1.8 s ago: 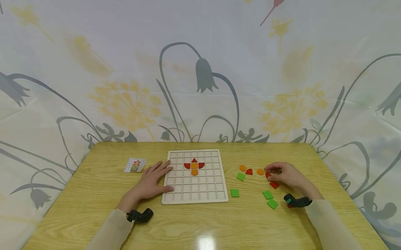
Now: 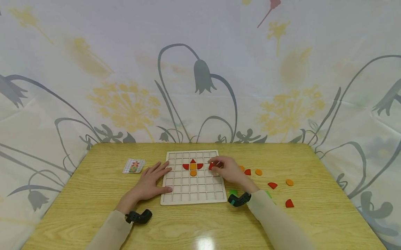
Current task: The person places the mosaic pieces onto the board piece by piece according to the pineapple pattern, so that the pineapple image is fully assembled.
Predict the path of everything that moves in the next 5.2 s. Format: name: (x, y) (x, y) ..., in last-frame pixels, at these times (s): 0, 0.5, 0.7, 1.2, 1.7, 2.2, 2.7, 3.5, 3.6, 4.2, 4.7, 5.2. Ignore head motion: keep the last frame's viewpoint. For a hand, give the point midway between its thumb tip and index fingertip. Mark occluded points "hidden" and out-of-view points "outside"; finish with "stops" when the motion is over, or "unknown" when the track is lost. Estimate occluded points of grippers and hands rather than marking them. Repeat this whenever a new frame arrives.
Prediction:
red quarter-circle piece: (212, 166) (201, 169) (201, 172) stops
red quarter-circle piece: (273, 185) (273, 185) (273, 185) (273, 185) (273, 185) (273, 185) (273, 185) (272, 184) (272, 184) (265, 169) (229, 168) (199, 169)
right hand: (212, 165) (201, 168) (201, 169) (201, 170) (205, 166) (238, 160) (268, 175) (270, 184) (271, 184) (262, 169) (231, 166) (200, 168)

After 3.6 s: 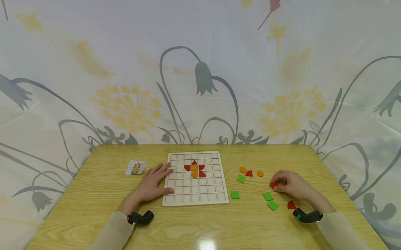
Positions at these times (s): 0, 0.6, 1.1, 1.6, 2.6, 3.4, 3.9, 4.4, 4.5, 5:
red quarter-circle piece: (274, 185) (266, 170) (231, 169) (200, 170) (188, 174) stops
right hand: (272, 185) (264, 170) (232, 167) (202, 170) (190, 173) (198, 166) (225, 160) (254, 165) (256, 167) (254, 170)

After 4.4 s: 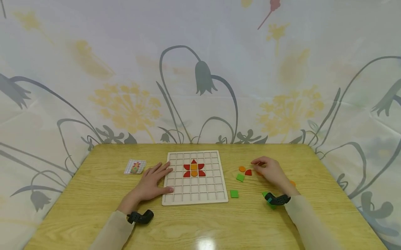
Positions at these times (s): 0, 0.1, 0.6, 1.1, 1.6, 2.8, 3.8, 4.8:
green square piece: (240, 178) (240, 178) (240, 178) (240, 178) (240, 177) (198, 180) (195, 180) (194, 181)
right hand: (253, 165) (255, 166) (253, 169) (241, 176) (241, 178) (200, 180) (198, 182) (221, 168)

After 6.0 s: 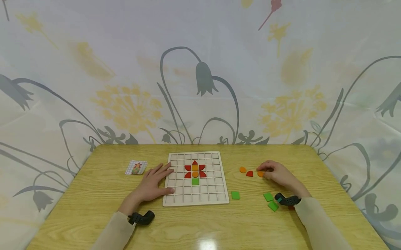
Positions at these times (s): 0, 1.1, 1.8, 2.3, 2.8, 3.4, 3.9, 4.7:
orange round piece: (261, 174) (254, 169) (211, 178) (204, 181) stops
right hand: (260, 171) (254, 167) (213, 177) (205, 180) (205, 181) (208, 177) (225, 168) (242, 166)

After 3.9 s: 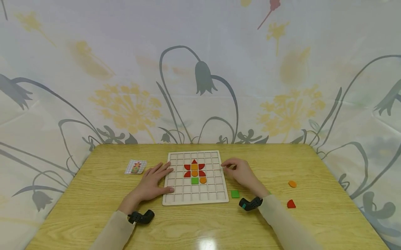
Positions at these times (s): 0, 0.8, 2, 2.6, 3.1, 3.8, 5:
orange round piece: (242, 169) (242, 168) (242, 167) (220, 172) (197, 179) (188, 181) (187, 181)
right hand: (224, 167) (241, 165) (242, 166) (220, 172) (198, 181) (189, 182) (215, 172)

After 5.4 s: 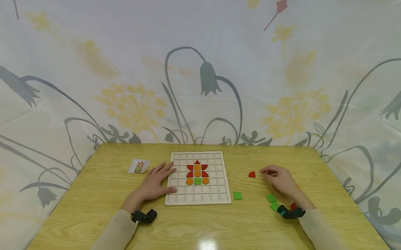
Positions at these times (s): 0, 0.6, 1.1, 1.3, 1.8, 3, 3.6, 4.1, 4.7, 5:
orange round piece: (298, 187) (301, 189) (297, 191) (296, 191) (294, 190) (261, 181) (218, 184) (201, 188) stops
right hand: (261, 173) (297, 181) (295, 186) (294, 187) (292, 187) (261, 180) (218, 185) (202, 188) stops

